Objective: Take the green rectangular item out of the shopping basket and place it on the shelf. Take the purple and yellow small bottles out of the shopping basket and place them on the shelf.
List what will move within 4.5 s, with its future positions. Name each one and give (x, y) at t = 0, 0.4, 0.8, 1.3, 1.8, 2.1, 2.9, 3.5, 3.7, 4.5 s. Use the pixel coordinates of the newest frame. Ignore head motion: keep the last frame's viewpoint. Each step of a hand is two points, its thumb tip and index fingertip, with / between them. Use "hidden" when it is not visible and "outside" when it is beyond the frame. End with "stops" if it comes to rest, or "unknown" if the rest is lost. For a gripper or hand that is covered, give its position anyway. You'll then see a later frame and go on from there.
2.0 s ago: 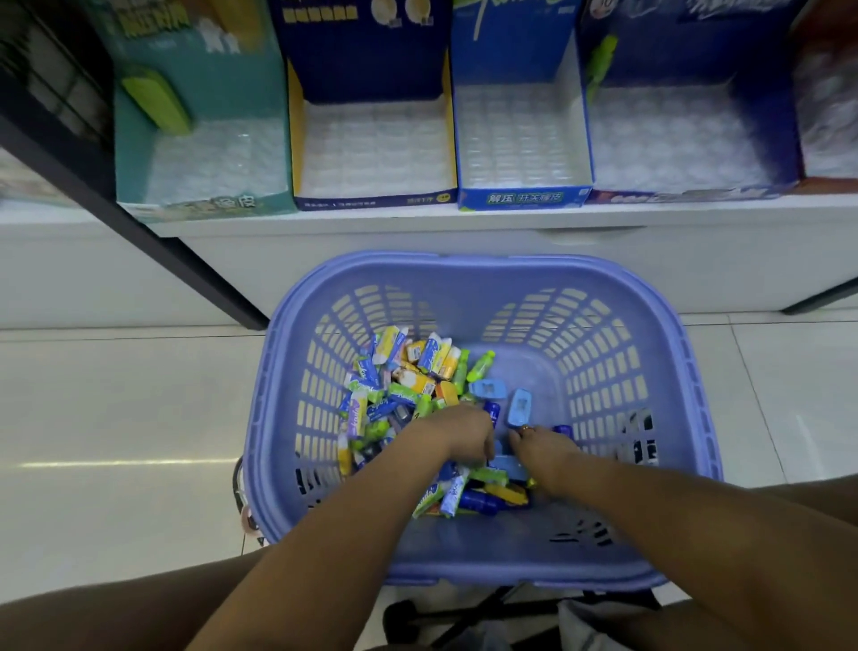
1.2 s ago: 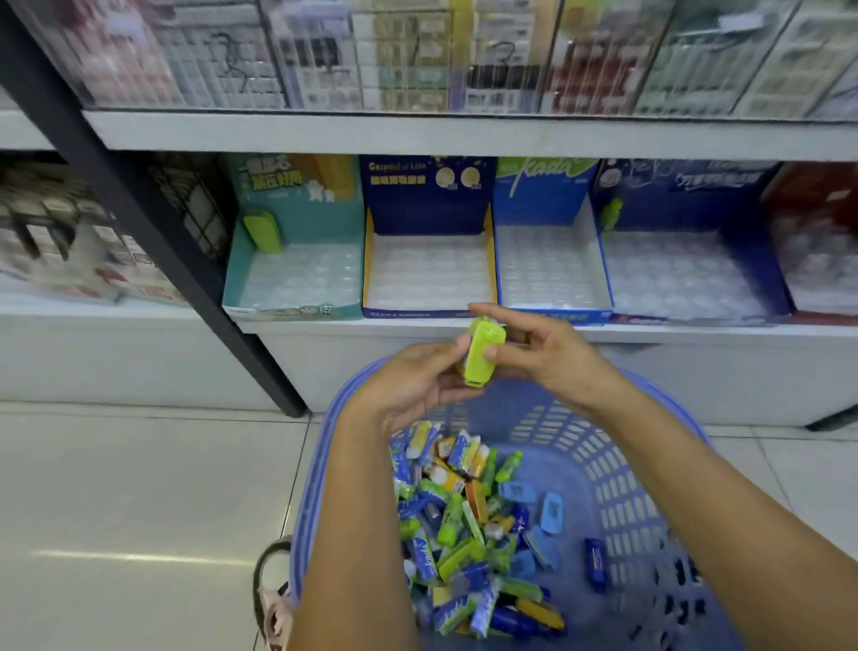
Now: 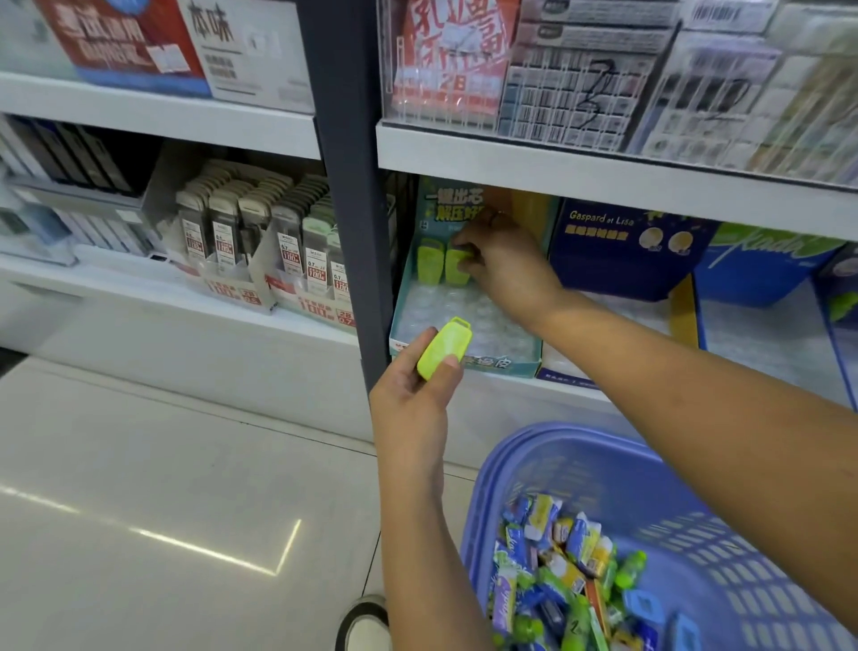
green rectangular eraser case: (444, 348) (444, 345) (456, 347) (468, 266) (429, 272) stops
small yellow bottle with white top: hidden hidden hidden hidden hidden hidden hidden hidden (591, 539) (695, 347)
left hand: (454, 355)/(439, 327) (454, 354)/(432, 327) (457, 343)/(426, 324) (469, 322)/(444, 296) (484, 355)/(464, 323) (483, 357)/(464, 326) (558, 543)/(547, 520) (540, 519)/(534, 501) (537, 516)/(543, 529) (654, 364)/(659, 395)
right hand: (467, 262)/(457, 240) (463, 264)/(453, 246) (467, 255)/(450, 237) (463, 269)/(451, 233) (435, 269)/(428, 249) (439, 260)/(437, 249) (590, 581)/(577, 551) (564, 571)/(566, 567) (598, 559)/(594, 538) (712, 352)/(723, 323)

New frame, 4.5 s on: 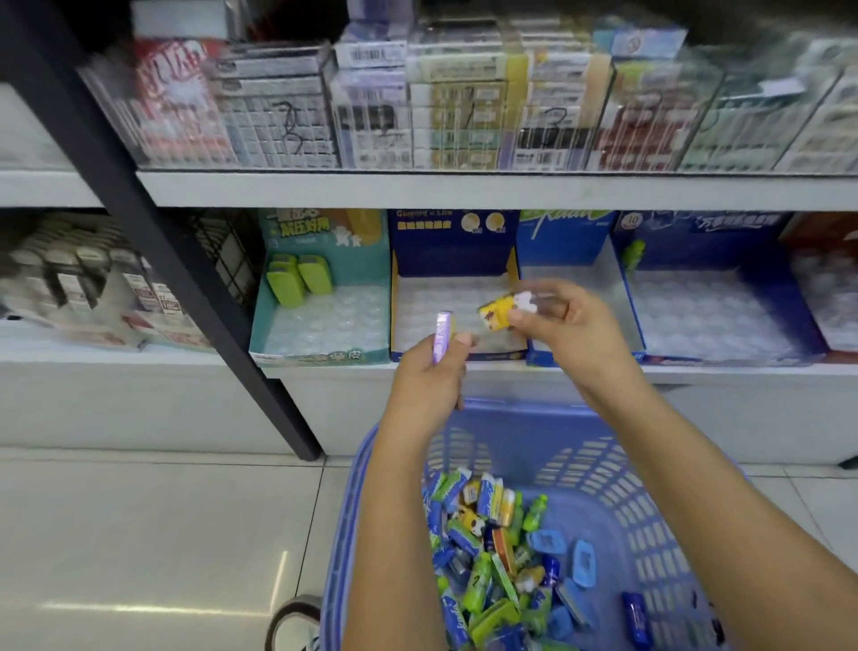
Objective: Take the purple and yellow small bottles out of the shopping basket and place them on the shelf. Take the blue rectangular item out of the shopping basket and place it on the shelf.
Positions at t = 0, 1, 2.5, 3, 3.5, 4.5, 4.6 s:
small yellow bottle with white top: (507, 310) (412, 271) stops
purple and yellow stick eraser: (442, 336) (402, 348) (587, 250) stops
left hand: (464, 331)/(476, 356) (390, 332)/(431, 338) (598, 364)/(583, 318) (599, 364)/(583, 318) (598, 354)/(590, 327) unknown
right hand: (509, 312)/(513, 286) (419, 263)/(418, 253) (602, 231)/(595, 242) (598, 234)/(600, 250) (603, 254)/(598, 251) unknown

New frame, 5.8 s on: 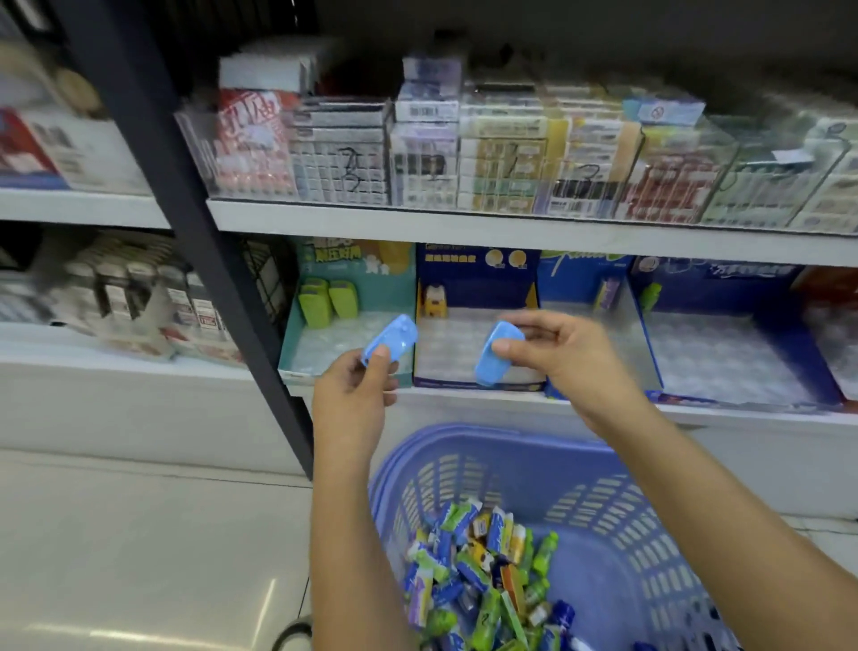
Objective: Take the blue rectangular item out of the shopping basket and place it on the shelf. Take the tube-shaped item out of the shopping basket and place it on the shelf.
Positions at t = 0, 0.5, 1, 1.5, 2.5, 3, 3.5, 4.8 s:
blue rectangular eraser case: (499, 353) (398, 300) (399, 300) (397, 293) stops
blue rectangular eraser case: (390, 341) (353, 349) (349, 348) (340, 323) (396, 310) stops
left hand: (377, 345)/(392, 355) (342, 353)/(349, 358) (343, 350)/(348, 356) (333, 331)/(341, 330) (411, 369)/(403, 355) (412, 370)/(402, 355) (463, 438)/(456, 463) (493, 503)/(496, 506)
right hand: (492, 343)/(493, 320) (402, 288)/(402, 287) (412, 283)/(410, 278) (381, 283)/(380, 282) (395, 297)/(400, 292) (405, 300)/(396, 284) (489, 444)/(489, 437) (529, 514)/(520, 509)

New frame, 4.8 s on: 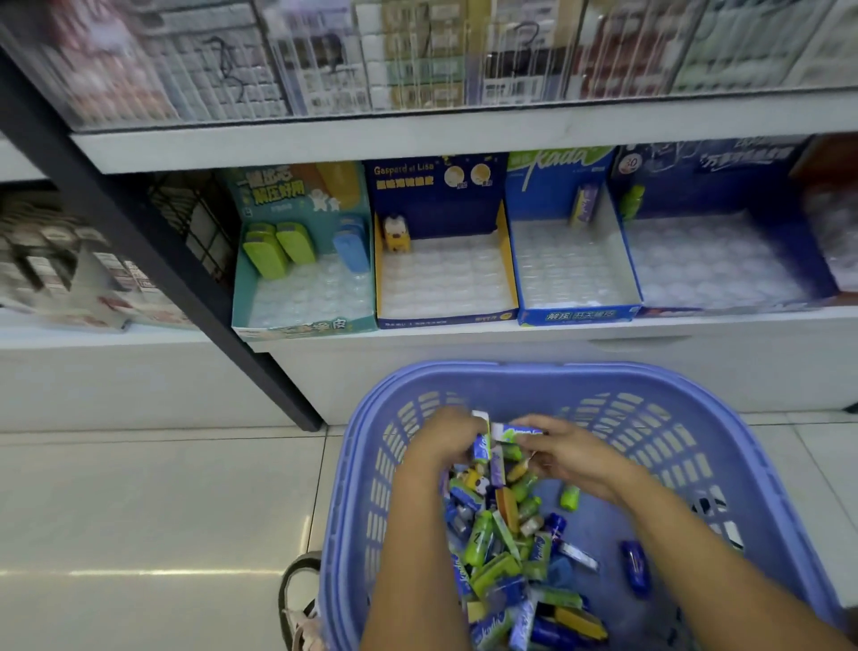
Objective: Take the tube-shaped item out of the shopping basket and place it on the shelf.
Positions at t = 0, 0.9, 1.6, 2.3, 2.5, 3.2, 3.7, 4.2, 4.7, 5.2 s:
blue and green Kada stick eraser: (517, 432) (487, 202) (548, 194) (542, 209) stops
blue and green Kada stick eraser: (481, 436) (417, 304) (467, 291) (505, 272) (507, 263) (526, 205) (522, 201) (520, 209) stops
left hand: (477, 434)/(478, 438) (415, 295)/(424, 286) (466, 279)/(468, 270) (507, 279)/(503, 262) (511, 270)/(503, 258) (577, 313)/(570, 270) (581, 315)/(570, 268) (592, 341)/(572, 275) (519, 425)/(511, 442) (518, 504)/(516, 486)
right hand: (514, 440)/(505, 437) (498, 187)/(501, 180) (564, 174)/(568, 187) (546, 192)/(548, 192) (548, 192)/(544, 190) (530, 186)/(533, 185) (526, 179)/(535, 186) (519, 196)/(515, 194) (545, 455)/(546, 444) (545, 491)/(564, 449)

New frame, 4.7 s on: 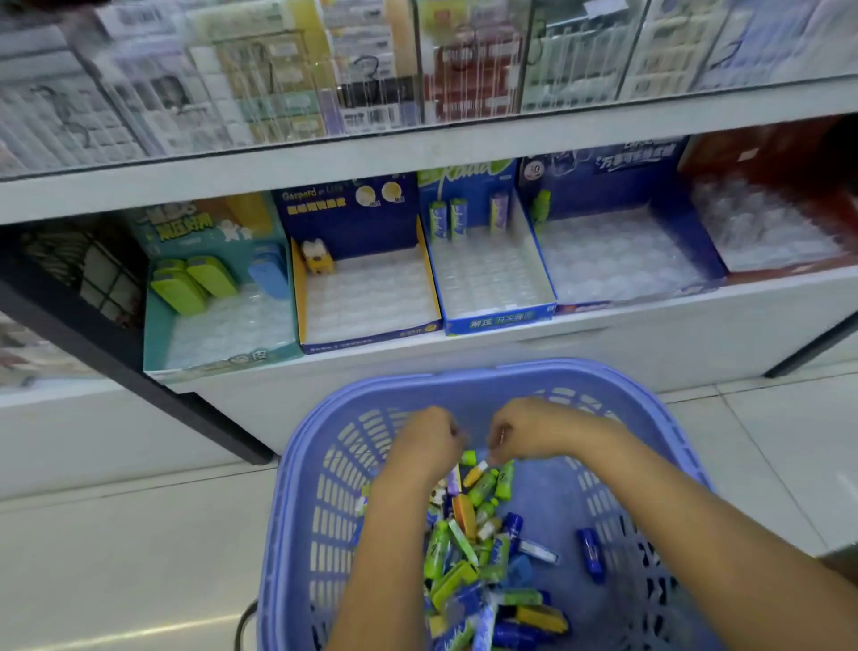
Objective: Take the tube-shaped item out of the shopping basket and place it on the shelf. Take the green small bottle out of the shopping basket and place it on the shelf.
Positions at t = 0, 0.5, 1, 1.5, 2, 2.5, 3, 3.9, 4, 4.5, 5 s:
small green bottle: (505, 479) (505, 479) (512, 476) (559, 399) (580, 280) (544, 222) stops
small green bottle: hidden hidden hidden (516, 407) (519, 309) (517, 288) (545, 269) (558, 207) stops
left hand: (461, 433)/(455, 451) (474, 510)/(473, 492) (475, 496)/(476, 484) (507, 413)/(528, 423) (544, 309)/(555, 329) (511, 280)/(539, 300) (541, 272)/(568, 272) (616, 320)/(612, 264) (617, 320)/(612, 265) (611, 314)/(607, 298) (457, 515)/(461, 500)
right hand: (486, 460)/(489, 448) (501, 492)/(517, 448) (508, 494)/(514, 485) (554, 392)/(536, 382) (582, 276)/(569, 253) (551, 222)/(544, 202) (556, 216)/(570, 198) (560, 207)/(555, 193) (557, 210)/(551, 196) (584, 211)/(586, 208) (518, 489)/(510, 478)

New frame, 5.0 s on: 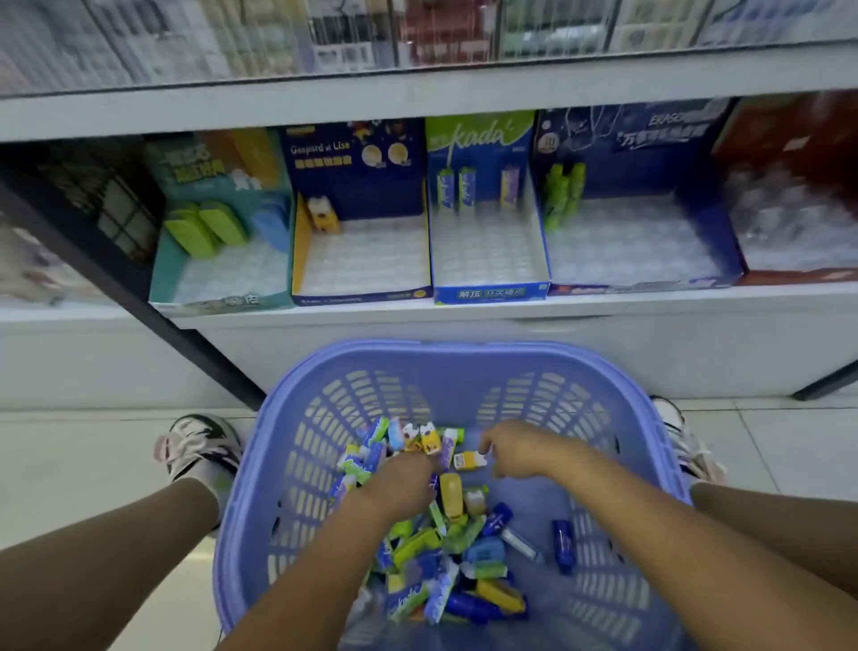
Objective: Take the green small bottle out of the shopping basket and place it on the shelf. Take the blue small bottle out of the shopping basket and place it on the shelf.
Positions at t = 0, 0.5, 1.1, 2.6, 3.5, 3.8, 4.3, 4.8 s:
small green bottle: hidden hidden (509, 357) (578, 203) stops
small green bottle: hidden hidden (452, 392) (526, 275) (615, 172) (602, 182) stops
left hand: (431, 484)/(439, 472) (421, 515)/(400, 499) (500, 363)/(502, 377) (539, 284)/(522, 237) (545, 285)/(550, 253) (540, 291)/(547, 257) (538, 275)/(543, 269) (443, 493)/(457, 473)
right hand: (494, 468)/(489, 457) (463, 502)/(479, 496) (521, 349)/(518, 355) (578, 188)/(587, 186) (626, 171)/(619, 167) (613, 176)/(606, 182) (607, 197)/(611, 190) (499, 476)/(492, 452)

